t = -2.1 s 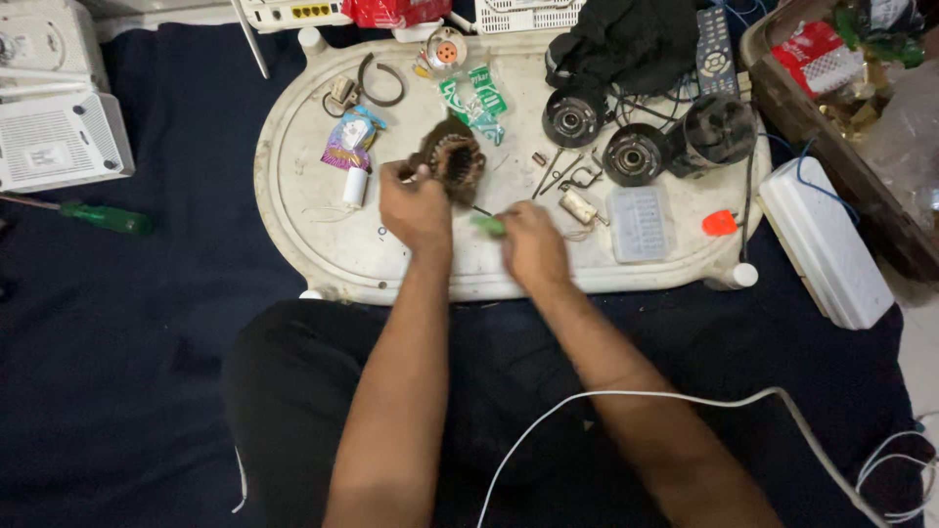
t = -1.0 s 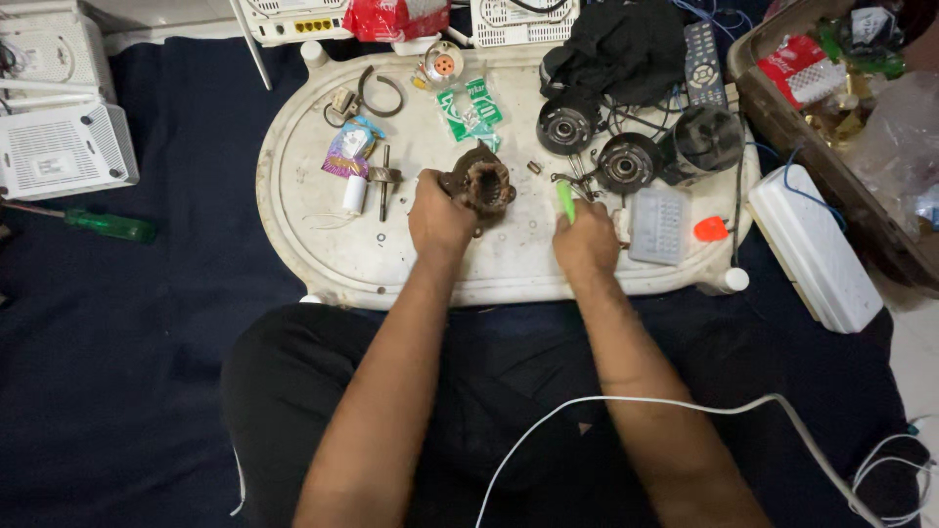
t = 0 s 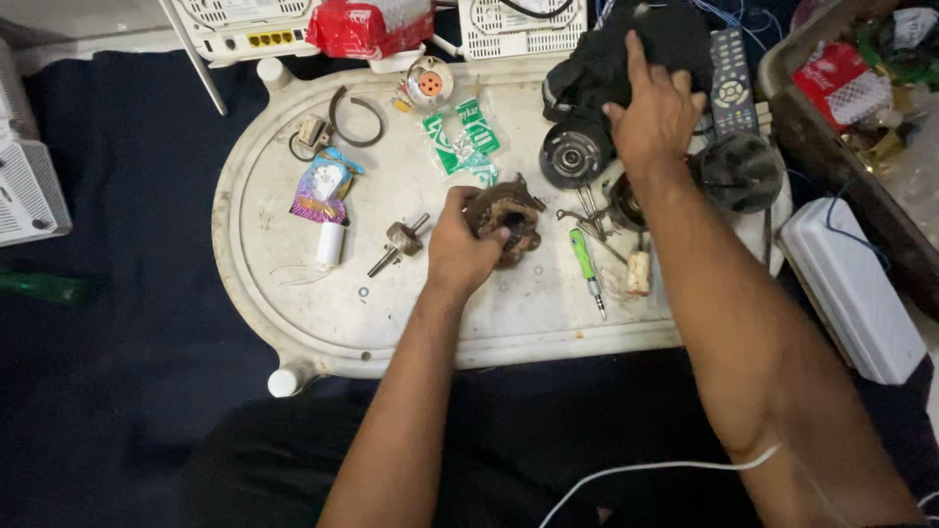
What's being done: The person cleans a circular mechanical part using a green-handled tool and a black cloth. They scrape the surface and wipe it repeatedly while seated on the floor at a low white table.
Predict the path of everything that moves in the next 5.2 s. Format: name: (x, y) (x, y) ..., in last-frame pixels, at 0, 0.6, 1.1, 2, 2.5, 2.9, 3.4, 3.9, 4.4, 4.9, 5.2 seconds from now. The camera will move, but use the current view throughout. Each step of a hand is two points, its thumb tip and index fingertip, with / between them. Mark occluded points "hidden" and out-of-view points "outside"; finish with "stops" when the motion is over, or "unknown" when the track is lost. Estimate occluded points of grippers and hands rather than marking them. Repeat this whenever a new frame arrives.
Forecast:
rusty circular motor stator: (503, 221) (493, 228) (497, 227) (509, 245) (506, 244) (511, 243) (512, 238) (517, 249) (522, 250) stops
black cloth: (624, 66) (530, 204) (536, 220) (540, 215) (549, 230) (563, 220) (557, 232) (571, 212) (558, 234) (570, 249) (568, 243)
left hand: (506, 233)/(478, 196) (507, 249)/(478, 204) (507, 251)/(478, 203) (506, 261)/(496, 214) (490, 256)/(489, 199) (489, 249)/(473, 191) (500, 236)/(475, 189) (494, 252)/(488, 192) (554, 276)/(492, 199) (551, 278)/(499, 197) (546, 277)/(506, 198)
right hand: (607, 112)/(631, 44) (523, 217)/(536, 191) (518, 225)/(541, 226) (524, 217)/(534, 192) (539, 216)/(544, 205) (565, 204)/(571, 190) (542, 208)/(558, 192) (574, 188)/(594, 181) (534, 225)/(534, 198) (548, 233)/(565, 223) (545, 229)/(562, 222)

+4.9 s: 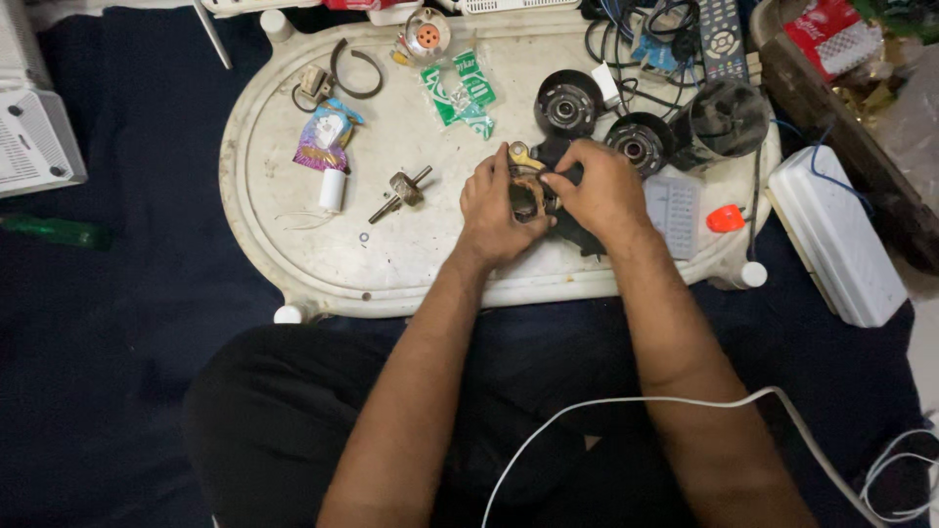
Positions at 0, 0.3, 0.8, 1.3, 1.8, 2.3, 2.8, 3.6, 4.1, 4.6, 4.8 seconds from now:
black cloth: (569, 198) (567, 191) (559, 187) (557, 191) (570, 192) (555, 203) (562, 201) (572, 211) (573, 209) (584, 217) (585, 217)
left hand: (549, 225)/(498, 142) (544, 225)/(505, 143) (545, 215)/(493, 140) (545, 212)/(490, 141) (540, 204)/(479, 141) (542, 215)/(481, 145) (541, 220)/(502, 146) (544, 226)/(524, 147) (546, 217)/(527, 147) (549, 230)/(529, 147) (548, 233)/(529, 148)
right hand: (546, 178)/(564, 167) (543, 173)/(561, 165) (537, 172)/(556, 164) (542, 193)/(551, 172) (576, 163)/(581, 153) (543, 187)/(539, 170) (545, 174)/(550, 163) (542, 172)/(554, 157) (542, 173)/(557, 160) (557, 182)/(567, 167) (561, 184)/(568, 167)

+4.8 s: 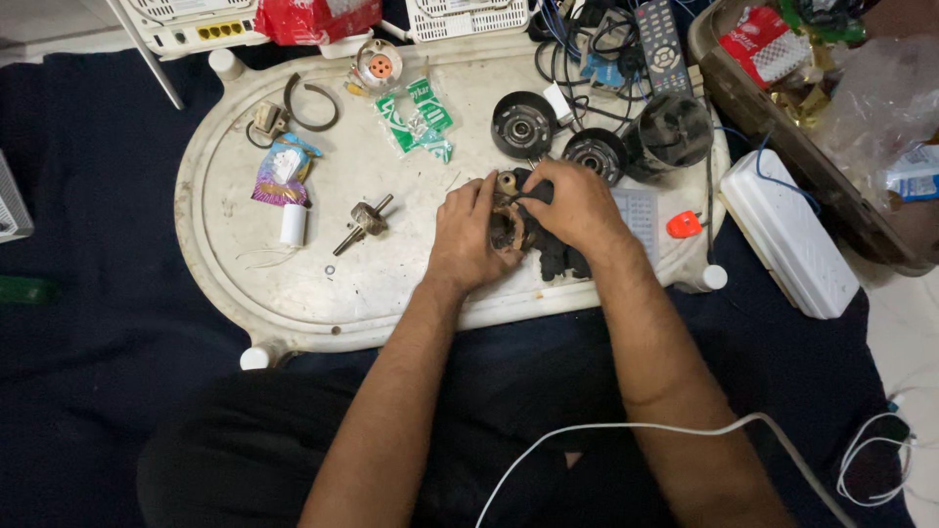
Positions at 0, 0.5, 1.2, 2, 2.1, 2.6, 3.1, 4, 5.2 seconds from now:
black cloth: (552, 235) (546, 231) (561, 231) (548, 211) (548, 216) (545, 211) (532, 207) (559, 243) (551, 243)
right hand: (526, 204)/(532, 187) (509, 195)/(523, 181) (536, 193)/(550, 179) (546, 152)/(548, 156) (530, 163)/(535, 155) (541, 150)/(538, 154) (528, 155)/(535, 162) (526, 203)/(546, 198) (524, 208)/(540, 198)

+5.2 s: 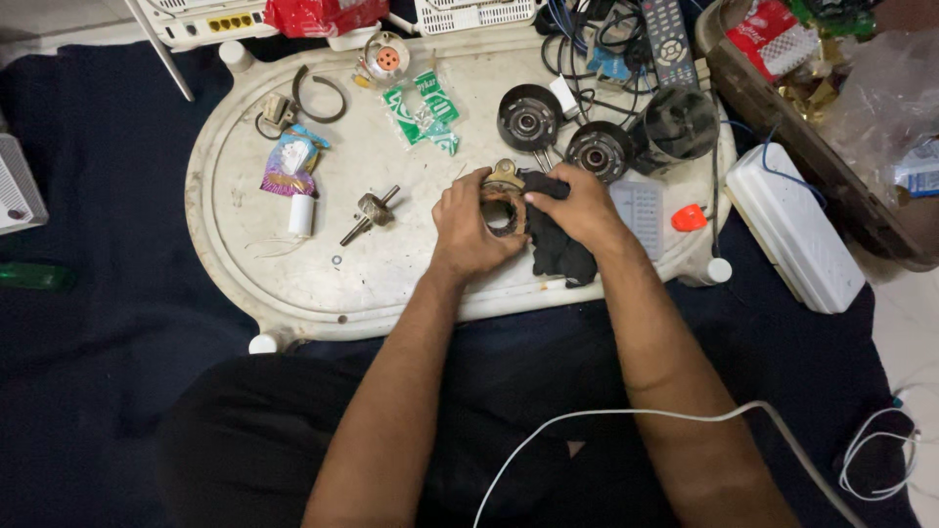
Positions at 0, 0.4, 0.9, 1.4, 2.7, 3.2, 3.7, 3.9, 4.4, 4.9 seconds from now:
left hand: (522, 237)/(485, 166) (524, 238)/(485, 166) (522, 237)/(479, 167) (522, 239)/(481, 165) (517, 218)/(460, 166) (517, 227)/(461, 167) (511, 231)/(466, 167) (513, 233)/(464, 163) (511, 235)/(477, 170) (513, 234)/(485, 175)
right hand: (527, 200)/(543, 190) (533, 223)/(549, 209) (533, 182)/(545, 170) (529, 178)/(530, 159) (547, 189)/(549, 185) (517, 196)/(531, 179) (515, 190)/(531, 170) (518, 205)/(539, 185) (519, 200)/(538, 183) (522, 212)/(538, 194)

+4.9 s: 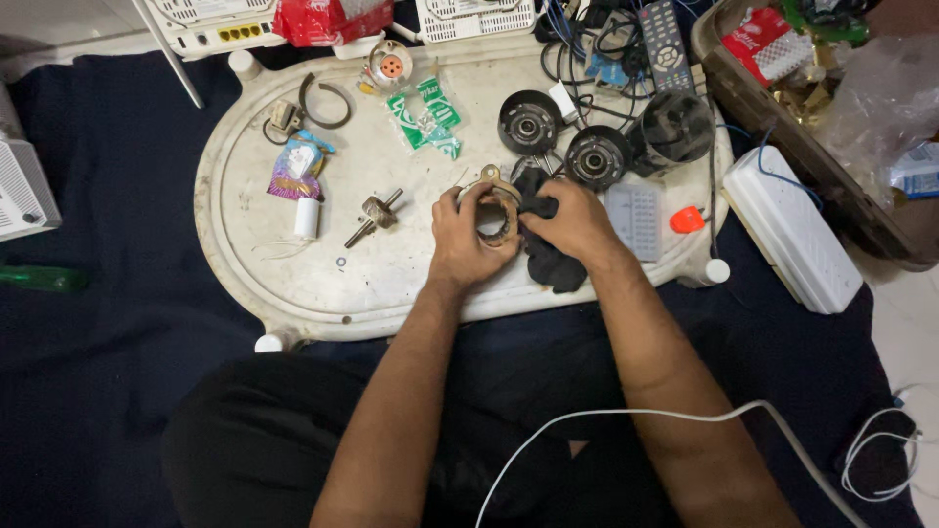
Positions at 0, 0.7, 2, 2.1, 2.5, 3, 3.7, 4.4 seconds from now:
black cloth: (549, 241) (550, 235) (549, 227) (551, 228) (542, 221) (542, 220) (561, 245) (556, 234)
left hand: (515, 238)/(486, 181) (520, 251)/(464, 165) (517, 246)/(498, 175) (522, 237)/(502, 172) (518, 249)/(494, 175) (519, 246)/(500, 176) (520, 242)/(476, 170) (486, 257)/(444, 185)
right hand: (523, 216)/(540, 199) (518, 199)/(522, 185) (521, 199)/(542, 178) (528, 202)/(546, 180) (523, 194)/(520, 175) (520, 198)/(543, 172) (535, 206)/(552, 194) (570, 191)/(553, 174)

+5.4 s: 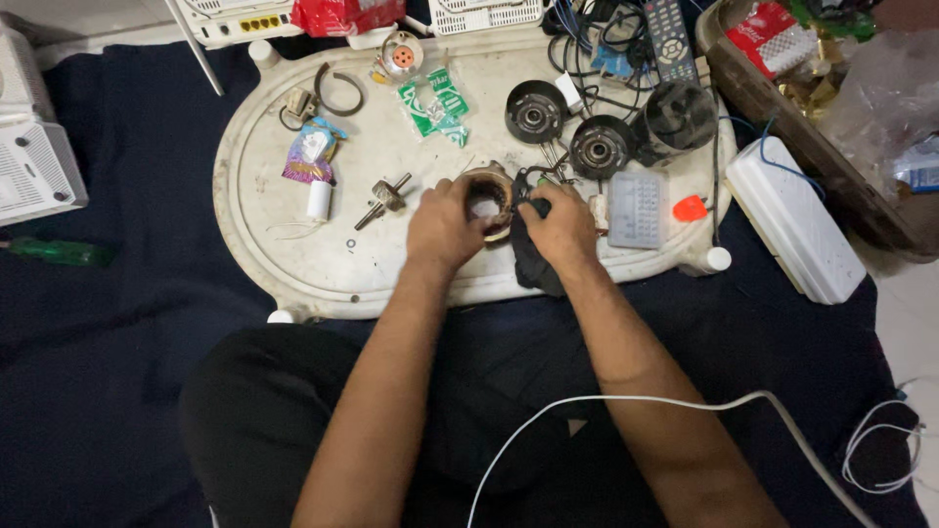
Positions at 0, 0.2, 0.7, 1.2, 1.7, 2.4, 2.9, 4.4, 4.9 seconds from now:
rusty circular motor stator: (484, 201) (489, 200) (494, 195) (498, 195) stops
black cloth: (534, 249) (534, 242) (534, 247) (534, 256) (542, 263) (545, 265) (544, 256) (539, 265) (537, 263)
left hand: (487, 225)/(470, 182) (493, 225)/(492, 177) (508, 233)/(477, 170) (490, 247)/(498, 161) (496, 241)/(492, 162) (510, 232)/(495, 164) stops
right hand: (522, 206)/(532, 195) (523, 199)/(527, 180) (538, 198)/(544, 181) (531, 202)/(532, 192) (528, 210)/(537, 197) (531, 206)/(538, 200) (539, 190)/(546, 186) (535, 208)/(538, 200) (536, 204)/(539, 195)

